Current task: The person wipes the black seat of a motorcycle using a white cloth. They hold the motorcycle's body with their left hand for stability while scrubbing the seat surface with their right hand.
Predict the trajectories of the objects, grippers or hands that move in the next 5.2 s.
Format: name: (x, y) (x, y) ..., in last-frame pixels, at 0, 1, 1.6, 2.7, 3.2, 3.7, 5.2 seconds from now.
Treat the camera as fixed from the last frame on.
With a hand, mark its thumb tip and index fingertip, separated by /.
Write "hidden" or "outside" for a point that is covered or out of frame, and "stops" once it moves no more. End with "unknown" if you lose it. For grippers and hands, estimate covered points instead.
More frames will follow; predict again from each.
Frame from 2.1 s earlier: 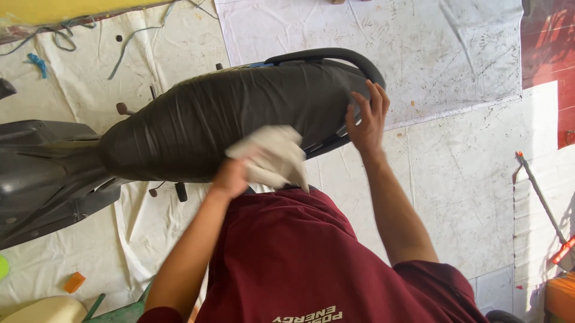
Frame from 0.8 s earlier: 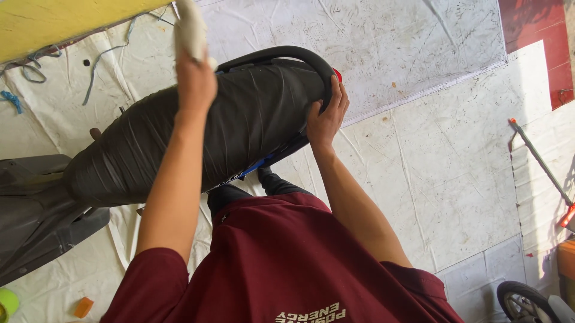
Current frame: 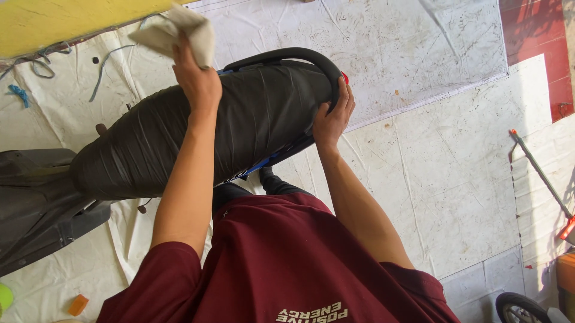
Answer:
white cloth: (180, 34) (318, 103) (174, 178) (137, 174) (179, 92) (148, 145) (135, 185)
left hand: (199, 51)/(179, 25) (236, 130)/(244, 116) (109, 169)/(71, 174) (116, 159)/(79, 158) (102, 159)/(79, 154) (97, 162)/(96, 160) (116, 163)/(78, 153)
right hand: (329, 106)/(342, 79) (323, 99)/(321, 93) (176, 193)/(157, 181) (135, 157)/(143, 163) (171, 111)/(161, 95) (142, 132)/(154, 129) (136, 204)/(112, 191)

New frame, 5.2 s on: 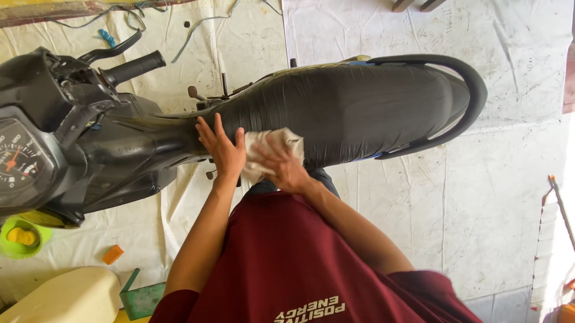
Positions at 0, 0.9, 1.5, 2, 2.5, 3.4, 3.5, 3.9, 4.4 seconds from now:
white cloth: (273, 153) (314, 137) (440, 47) (351, 134) (369, 104) (310, 90) (273, 108) (330, 131) (258, 106)
left hand: (242, 129)/(215, 113) (256, 131)/(224, 109) (254, 127)/(221, 104) (255, 128)/(214, 106) (259, 133)/(223, 108) (223, 140)/(206, 121) (217, 147)/(199, 129) (214, 170)/(208, 159) (216, 148)/(206, 140)
right hand: (266, 171)/(254, 154) (320, 146)/(300, 132) (434, 55)/(441, 41) (366, 153)/(336, 141) (360, 119)/(350, 100) (299, 102)/(290, 86) (266, 124)/(248, 108) (340, 146)/(319, 134) (246, 120)/(244, 103)

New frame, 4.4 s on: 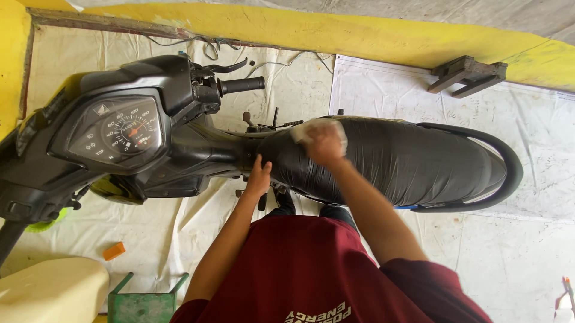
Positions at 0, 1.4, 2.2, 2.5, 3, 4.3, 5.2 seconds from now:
white cloth: (318, 135) (301, 155) (457, 176) (451, 173) (432, 141) (344, 160) (399, 154)
left hand: (270, 162)/(260, 153) (274, 159)/(269, 140) (299, 163)/(274, 143) (312, 171)/(274, 146) (311, 171)/(275, 147) (289, 170)/(260, 146) (314, 172)/(290, 147)
right hand: (306, 143)/(306, 130) (293, 169)/(278, 153) (451, 191)/(463, 175) (437, 186)/(449, 166) (433, 147)/(437, 139) (329, 169)/(330, 146) (383, 157)/(378, 146)

